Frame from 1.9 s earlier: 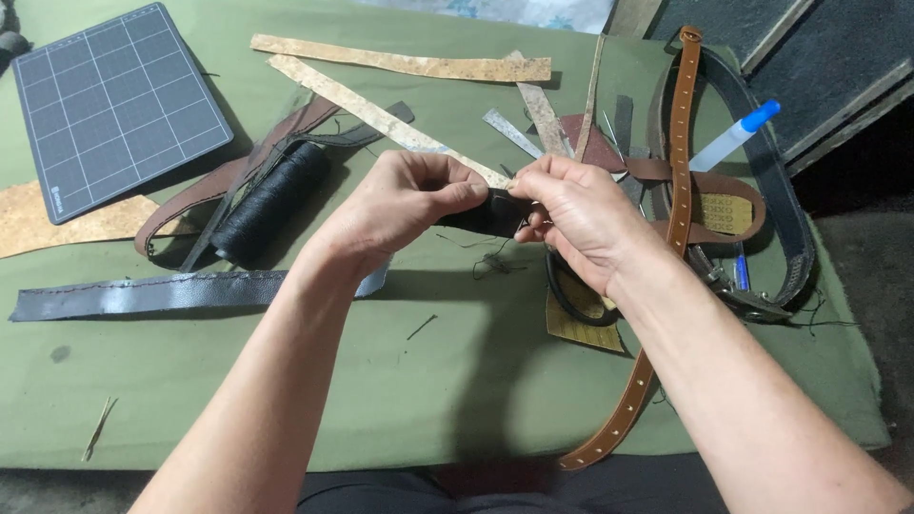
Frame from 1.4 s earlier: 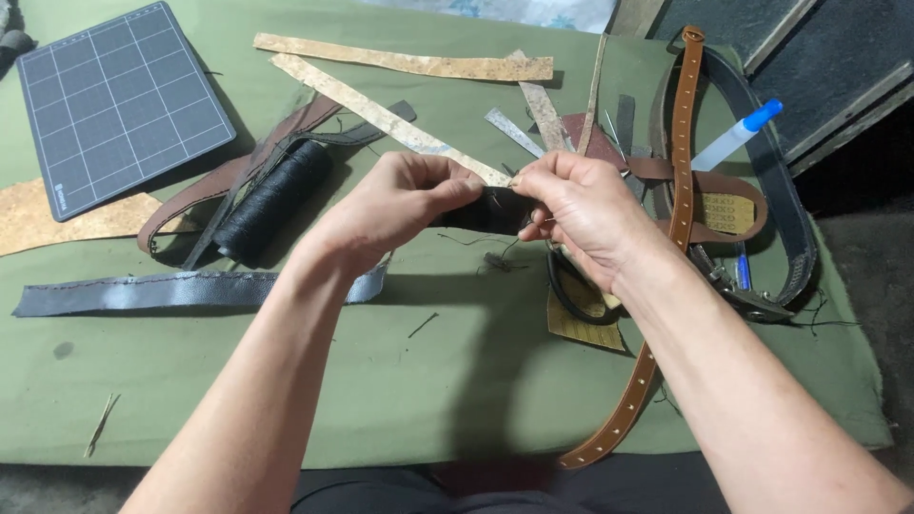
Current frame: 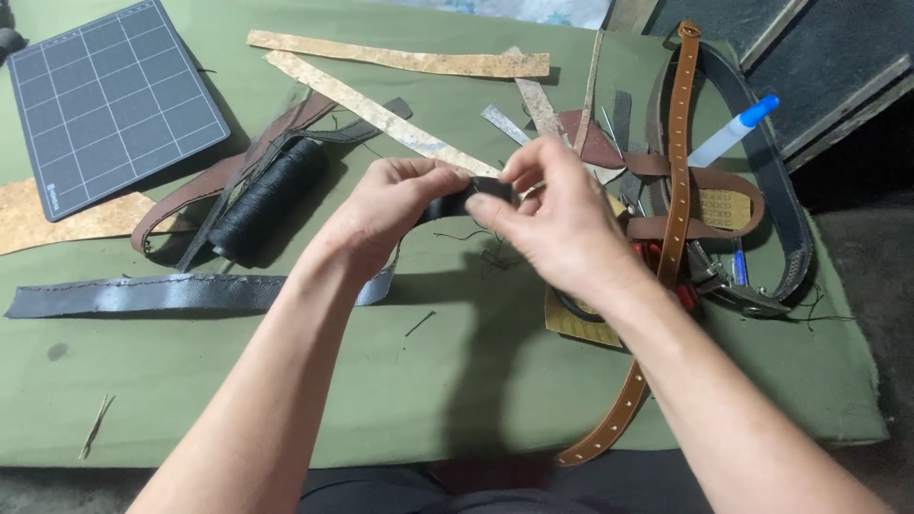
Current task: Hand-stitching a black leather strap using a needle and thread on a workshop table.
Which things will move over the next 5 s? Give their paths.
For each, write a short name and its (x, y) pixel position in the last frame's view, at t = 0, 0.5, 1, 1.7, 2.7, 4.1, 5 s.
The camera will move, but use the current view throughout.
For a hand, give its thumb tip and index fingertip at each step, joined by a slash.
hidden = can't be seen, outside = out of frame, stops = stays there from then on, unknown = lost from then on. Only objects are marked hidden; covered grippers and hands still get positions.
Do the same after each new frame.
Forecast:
black leather strap: (264, 291) (263, 298) (263, 299) (261, 294) (263, 277) (289, 250) (285, 266)
left hand: (467, 175)/(471, 185) (469, 175)/(468, 178) (465, 171)/(464, 174) (477, 191)/(497, 181) (470, 220)/(471, 203) (162, 227)/(160, 236) (490, 269)/(488, 269)
right hand: (473, 210)/(502, 184) (490, 205)/(491, 204) (509, 194)/(506, 196) (527, 160)/(532, 153) (534, 209)/(521, 197) (494, 250)/(486, 251) (512, 268)/(506, 262)

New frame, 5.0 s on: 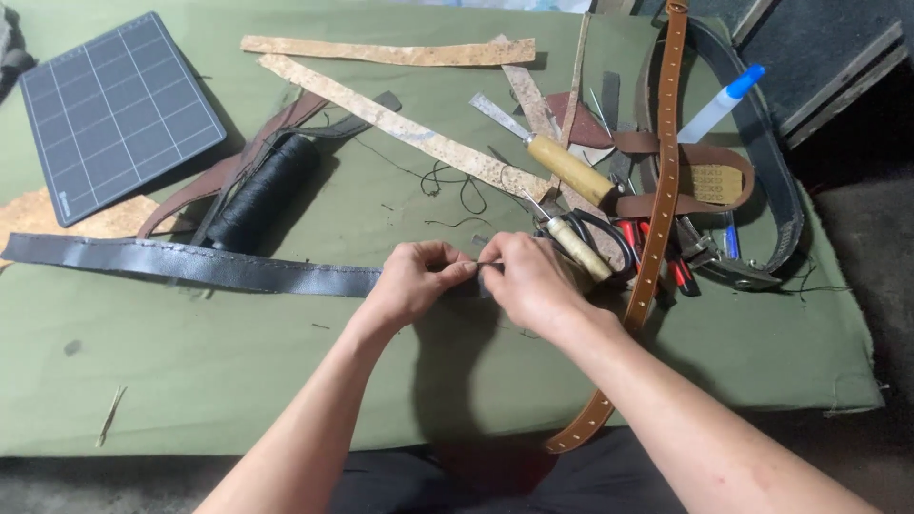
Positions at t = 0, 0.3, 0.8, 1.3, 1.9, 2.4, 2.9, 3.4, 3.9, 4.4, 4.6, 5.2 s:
black leather strap: (264, 276) (278, 278) (298, 277) (299, 280) (259, 293) (249, 277) stops
left hand: (470, 270)/(469, 270) (469, 267)/(466, 269) (486, 278)/(483, 274) (480, 275)/(474, 276) (469, 282)/(463, 278) (490, 283)/(480, 282) (493, 281)/(482, 286) (490, 272)/(483, 271) stops
right hand: (491, 268)/(485, 263) (493, 274)/(493, 276) (497, 280)/(496, 282) (495, 287)/(496, 281) (486, 293)/(486, 281) (501, 299)/(499, 288) (503, 301)/(500, 291) (503, 284)/(502, 281) (502, 289)/(497, 281) (505, 287)/(498, 280) (504, 287)/(499, 280) (498, 284)/(497, 282)

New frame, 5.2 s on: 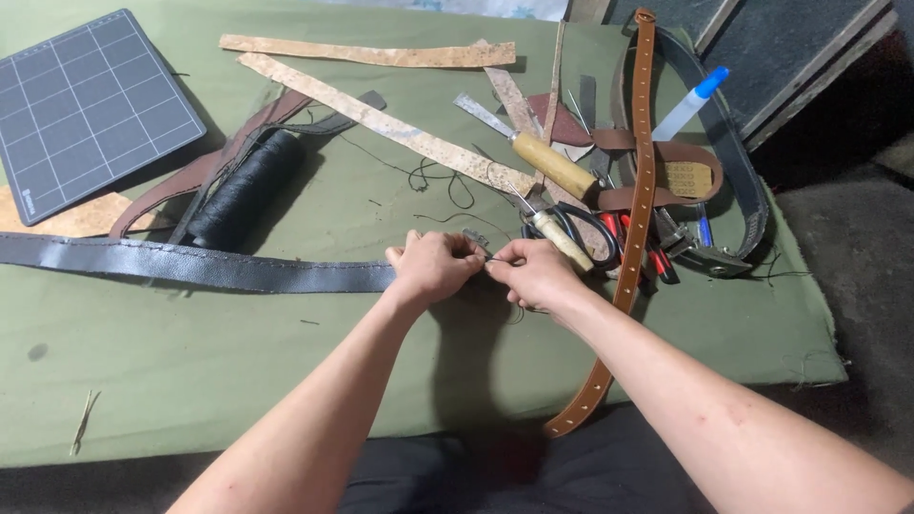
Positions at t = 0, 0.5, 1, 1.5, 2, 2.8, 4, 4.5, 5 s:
black leather strap: (250, 274) (250, 273) (250, 276) (253, 277) (256, 281) (257, 287) (261, 298) (261, 297) (249, 304)
left hand: (484, 260)/(479, 262) (484, 256)/(479, 258) (482, 252)/(477, 258) (481, 247)/(475, 256) (483, 243)/(485, 232) (472, 237)/(476, 242) (458, 196)/(470, 211) (471, 209)/(473, 213) (471, 210)/(469, 211)
right hand: (495, 271)/(494, 270) (496, 270)/(494, 267) (496, 261)/(494, 261) (494, 258)/(494, 258) (495, 247)/(495, 245) (491, 239)/(489, 234) (495, 210)/(486, 201) (494, 206)/(488, 190) (487, 205)/(482, 191)

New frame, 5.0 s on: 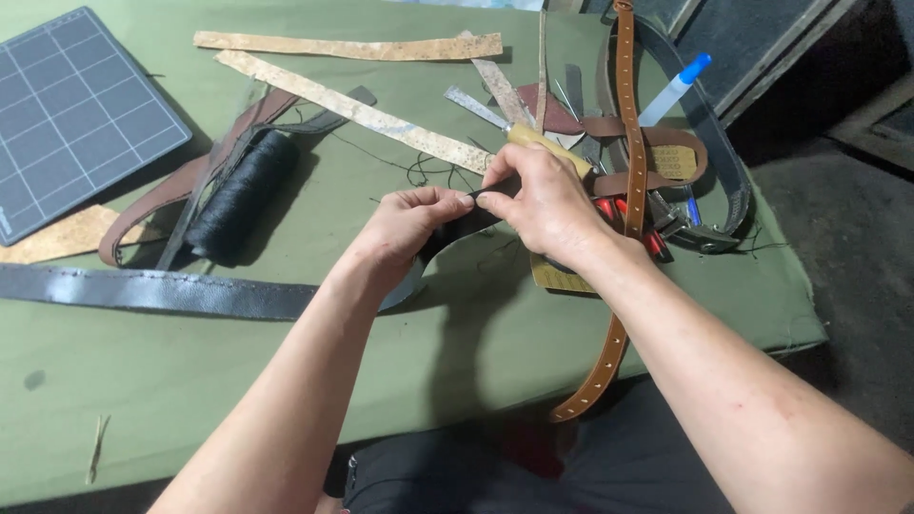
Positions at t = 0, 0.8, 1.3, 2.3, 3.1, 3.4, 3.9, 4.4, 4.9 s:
black leather strap: (257, 300) (255, 300) (277, 306) (253, 315) (256, 306) stops
left hand: (475, 203)/(473, 204) (474, 215)/(473, 216) (463, 239)/(459, 244) (476, 227)/(476, 228) (485, 208)/(481, 215) (489, 204)/(484, 213) (493, 208)/(488, 218) (489, 200)/(485, 209) (477, 205)/(475, 212)
right hand: (490, 198)/(485, 184) (489, 212)/(492, 211) (483, 269)/(476, 257) (502, 243)/(497, 244) (497, 214)/(506, 225) (499, 191)/(521, 213) (497, 213)/(505, 226) (500, 198)/(517, 211) (491, 206)/(497, 221)

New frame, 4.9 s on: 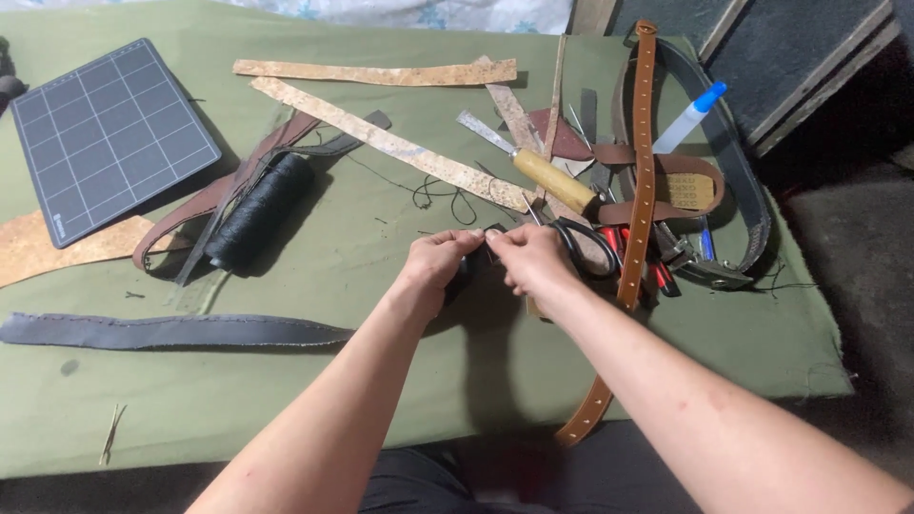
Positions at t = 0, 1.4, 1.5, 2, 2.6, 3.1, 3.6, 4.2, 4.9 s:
piece of dark thread: hidden (493, 238) (488, 236) (473, 227) (487, 222) (492, 207) (496, 203) (502, 207) (506, 326)
left hand: (480, 233)/(478, 240) (478, 217)/(473, 223) (472, 215)/(469, 226) (457, 214)/(457, 213) (474, 225)/(472, 208) (463, 216)/(458, 208) (455, 190)/(452, 198) (468, 201)/(465, 196) (449, 221)/(440, 211)
right hand: (490, 238)/(497, 251) (505, 215)/(496, 231) (506, 209)/(493, 227) (458, 217)/(483, 218) (498, 215)/(496, 214) (518, 197)/(515, 185) (498, 168)/(513, 181) (501, 184)/(518, 199) (508, 271)/(502, 274)

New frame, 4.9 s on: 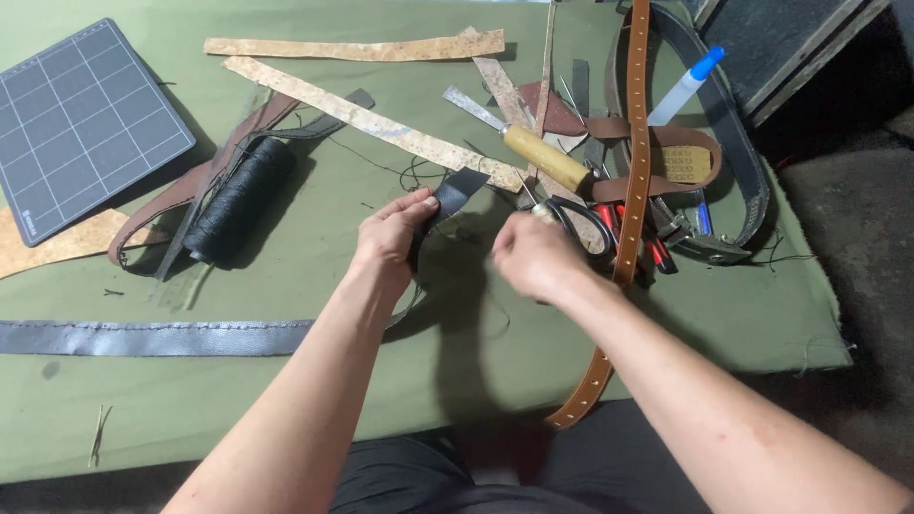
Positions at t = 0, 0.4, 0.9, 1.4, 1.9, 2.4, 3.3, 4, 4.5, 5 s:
awl with pale wooden handle: (541, 211) (547, 222) (560, 164) (536, 215) (556, 259) (555, 260) (564, 267) (571, 256) stops
left hand: (439, 203)/(428, 193) (456, 207)/(446, 197) (459, 216)/(452, 193) (471, 221)/(463, 200) (473, 223)/(466, 199) (474, 222)/(465, 197) (474, 229)/(471, 192) (475, 220)/(469, 185) stops
right hand: (501, 254)/(495, 256) (545, 248)/(562, 230) (549, 158)/(555, 165) (511, 220)/(505, 204) (510, 242)/(497, 216) (506, 237)/(494, 217) (505, 240)/(506, 208) (501, 226)/(503, 190) stops

